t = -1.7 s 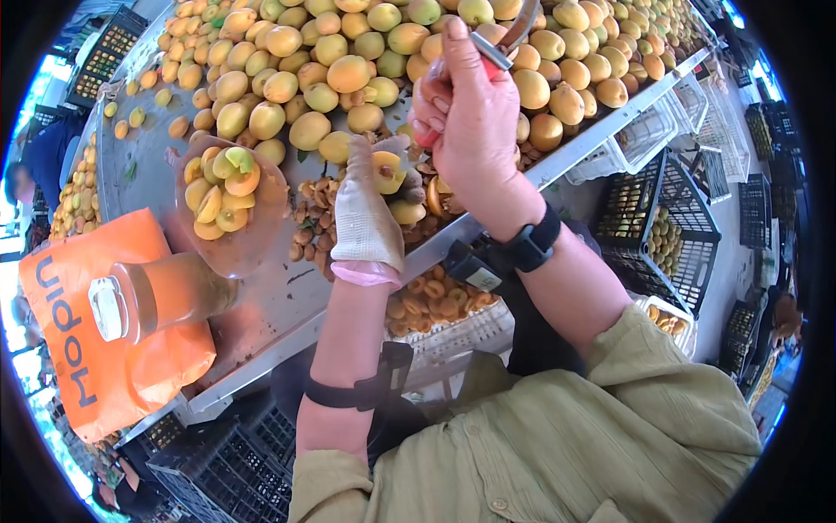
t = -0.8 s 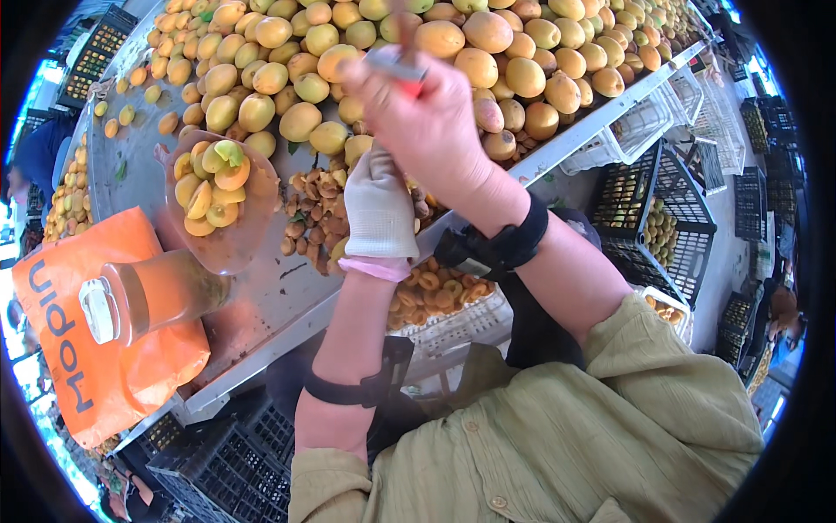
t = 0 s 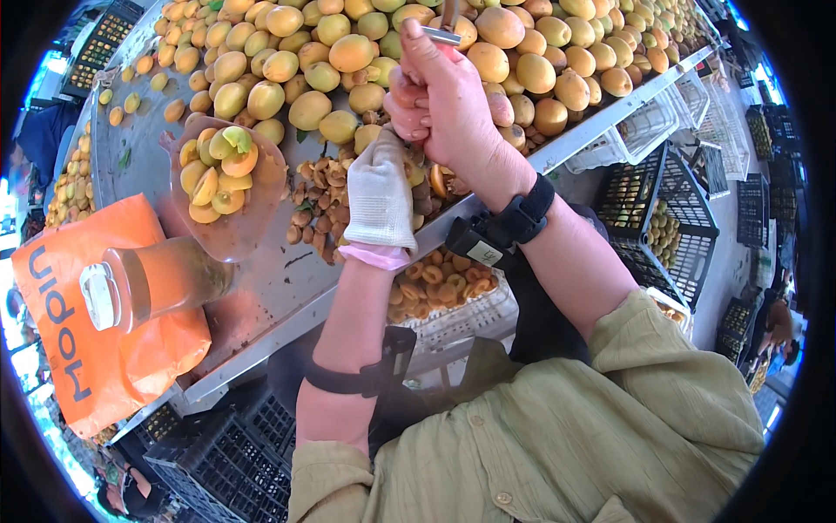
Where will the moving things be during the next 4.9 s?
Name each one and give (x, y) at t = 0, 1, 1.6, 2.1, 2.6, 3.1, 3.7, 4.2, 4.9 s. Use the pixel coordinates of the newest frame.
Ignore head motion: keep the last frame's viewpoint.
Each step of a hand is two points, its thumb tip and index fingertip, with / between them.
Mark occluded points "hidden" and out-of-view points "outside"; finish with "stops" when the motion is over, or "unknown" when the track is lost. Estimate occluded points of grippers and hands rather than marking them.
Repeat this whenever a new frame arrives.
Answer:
red-handled curved pitting knife: (441, 47) (505, 42) (435, 73) (468, 44) (509, 44) (420, 60) (443, 45) (448, 50) (412, 67)
yellow apricot half: (411, 170) (382, 153) (400, 162) (401, 154) (401, 145) (406, 161) (403, 166) (412, 175) (358, 142)
greenish apricot half: hidden (393, 201) (402, 210) (407, 207) (412, 203) (415, 212) (411, 217) (417, 221) (382, 188)
left hand: (387, 129)/(407, 148) (344, 110)/(388, 133) (373, 117)/(402, 138) (399, 115)/(413, 118) (367, 113)/(413, 138) (383, 127)/(407, 138) (380, 129)/(403, 142) (394, 134)/(414, 146) (317, 115)/(372, 116)
right hand: (414, 22)/(424, 82) (501, 0)/(471, 63) (378, 56)/(382, 102) (444, 12)/(431, 69) outside/(462, 60) (361, 56)/(368, 99) (432, 21)/(423, 85) (435, 25)/(419, 82) (370, 87)/(385, 94)

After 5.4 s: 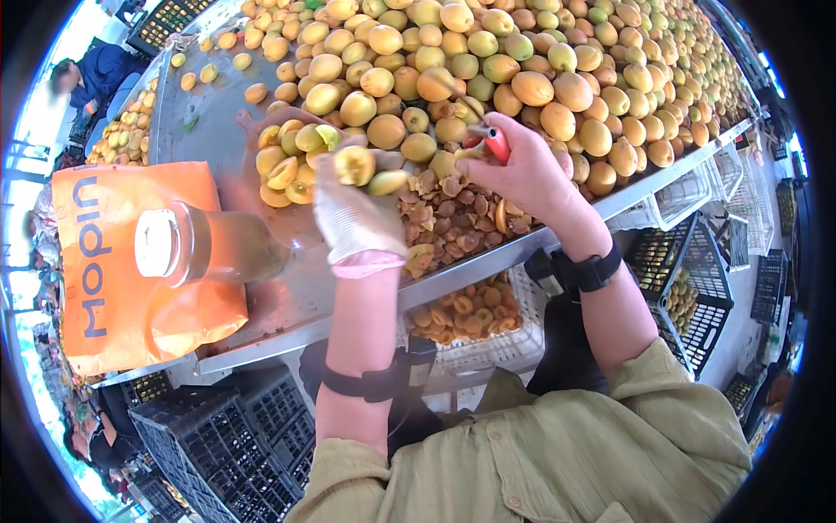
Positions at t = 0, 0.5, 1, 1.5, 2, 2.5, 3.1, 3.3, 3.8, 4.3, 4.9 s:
red-handled curved pitting knife: (491, 137) (503, 104) (456, 92) (472, 184) (465, 198) (446, 187) (509, 144) (483, 151) (476, 182) (493, 191) (473, 199)
yellow apricot half: (354, 166) (314, 225) stops
orange apricot: hidden hidden (418, 116) (378, 168) (392, 174) (417, 154) (381, 142) (441, 150) (381, 175) (370, 179) (369, 181)
left hand: (330, 152)/(360, 143) (268, 173)/(260, 154) (354, 145)/(372, 132) (322, 152)/(381, 136) (334, 151)/(386, 145) (387, 151)/(430, 142) (352, 135)/(381, 124) (413, 134)/(440, 129) (314, 139)/(385, 139) (290, 148)/(368, 137) (291, 152)/(372, 144)
right hand: (461, 164)/(476, 144) (481, 114)/(491, 94) (418, 112)/(430, 103) (451, 190)/(463, 207) (439, 204)/(462, 218) (427, 187)/(433, 212) (480, 142)/(464, 153) (459, 152)/(457, 130) (451, 194)/(465, 199) (465, 212)/(485, 206) (445, 222)/(464, 213)

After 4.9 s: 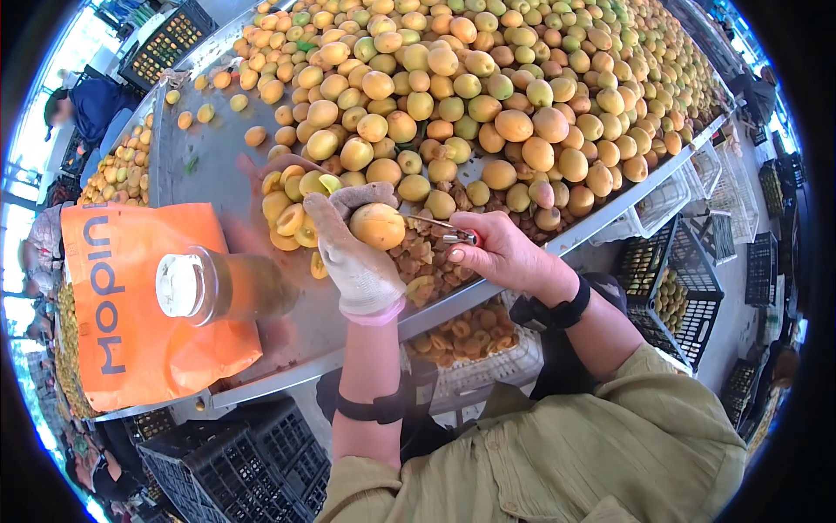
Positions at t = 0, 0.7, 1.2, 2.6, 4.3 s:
red-handled curved pitting knife: (466, 235) (447, 237) (465, 223) (475, 186) (472, 188)
orange apricot: (378, 226) (387, 219) (420, 194) (454, 200) (390, 223)
left hand: (308, 204)/(376, 192) (356, 195)/(388, 187) (399, 194)/(417, 169) (442, 198)/(439, 183) (334, 205)/(392, 190)
right hand: (444, 258)/(459, 247) (423, 255)/(446, 254) (437, 227)/(450, 240) (471, 187)/(463, 183) (466, 171)/(452, 199)

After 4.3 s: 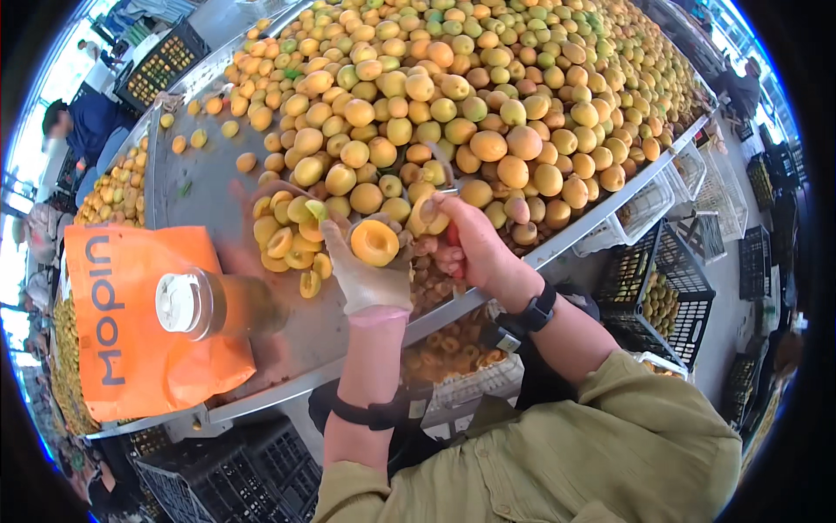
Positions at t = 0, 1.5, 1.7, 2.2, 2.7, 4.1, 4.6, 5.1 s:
red-handled curved pitting knife: (451, 207) (538, 175) (535, 182) (502, 173) (511, 158) (375, 132) (414, 202) (468, 222)
orange apricot: (375, 242) (441, 244) (452, 252) (458, 265) (422, 237) (319, 235) stops
yellow-green apricot: hidden hidden hidden hidden hidden (364, 148) (377, 209) (393, 208)
left hand: (322, 225)/(376, 210) (412, 219)/(446, 222) (425, 222)/(452, 231) (443, 231)/(455, 237) (406, 213)/(432, 216) (390, 228)/(405, 215) (368, 211)/(388, 193) (408, 213)/(380, 181)
right hand: (444, 190)/(433, 217) (531, 148)/(514, 196) (524, 155)/(508, 200) (497, 151)/(490, 194) (470, 154)/(465, 181) (376, 152)/(366, 127) (387, 233)/(375, 187) (449, 233)/(469, 243)

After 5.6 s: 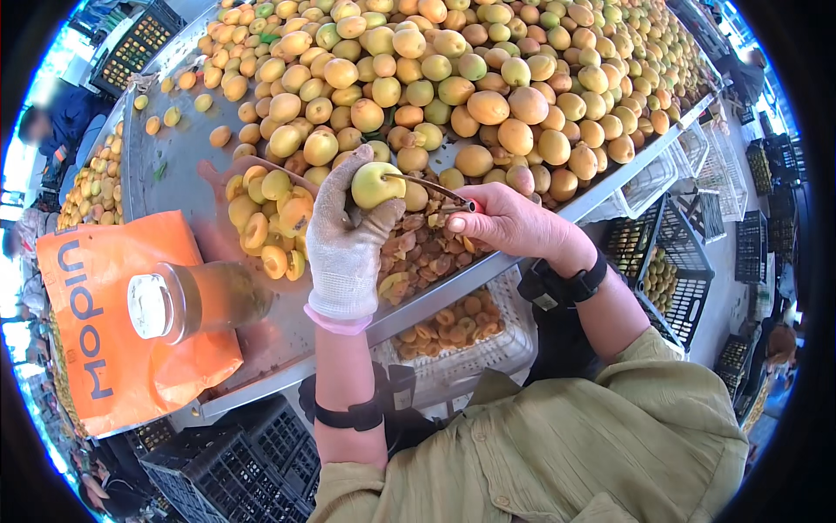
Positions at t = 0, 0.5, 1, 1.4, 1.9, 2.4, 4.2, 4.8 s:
red-handled curved pitting knife: (469, 205) (451, 215) (436, 205) (443, 209) (423, 227) (427, 215) (425, 178) (421, 171)
yellow-green apricot: (378, 187) (388, 187) (368, 187) (381, 184) (370, 180) (393, 184) (401, 203) (387, 198)
left hand: (404, 200)/(366, 154) (390, 200)/(384, 151) (359, 192)/(372, 160) (369, 185)/(377, 158) (344, 181)/(382, 159) (370, 181)/(401, 174) (380, 195)/(384, 188) (372, 190)/(372, 182)
right hand: (446, 226)/(466, 231) (432, 229)/(432, 225) (412, 225)/(418, 215) (425, 229)/(427, 219) (411, 234)/(422, 225) (410, 230)/(428, 219) (412, 174)/(398, 201) (410, 176)/(405, 181)

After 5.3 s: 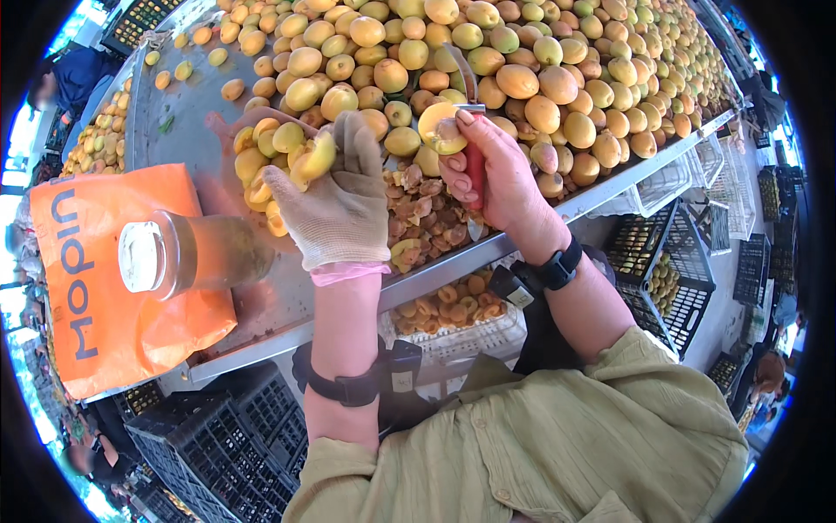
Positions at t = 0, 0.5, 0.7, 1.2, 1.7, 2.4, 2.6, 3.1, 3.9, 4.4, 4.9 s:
red-handled curved pitting knife: (473, 123) (436, 157) (437, 153) (538, 103) (564, 121) (536, 95) (457, 136) (396, 214) (377, 197) (379, 211) (425, 125)
yellow-green apricot: (443, 128) (398, 153) (401, 153) (421, 182) (464, 198) (445, 188) (427, 168) (454, 308) hidden hidden hidden
left hand: (282, 161)/(333, 130) (366, 147)/(404, 137) (375, 147)/(404, 131) (380, 147)/(436, 157) (434, 157)/(467, 181) (417, 156)/(456, 167) (391, 139)/(428, 147) (488, 290)/(497, 271) (280, 286)/(285, 247) (442, 299)/(452, 291) (474, 314)/(475, 310)
right hand: (464, 115)/(448, 134) (399, 191)/(420, 150) (402, 183)/(422, 147) (527, 82)/(512, 117) (553, 91)/(529, 137) (504, 82)/(495, 116) (435, 145)/(452, 142) (402, 222)/(398, 196) (367, 225)/(384, 203) (372, 239)/(377, 207) (414, 123)/(429, 96)

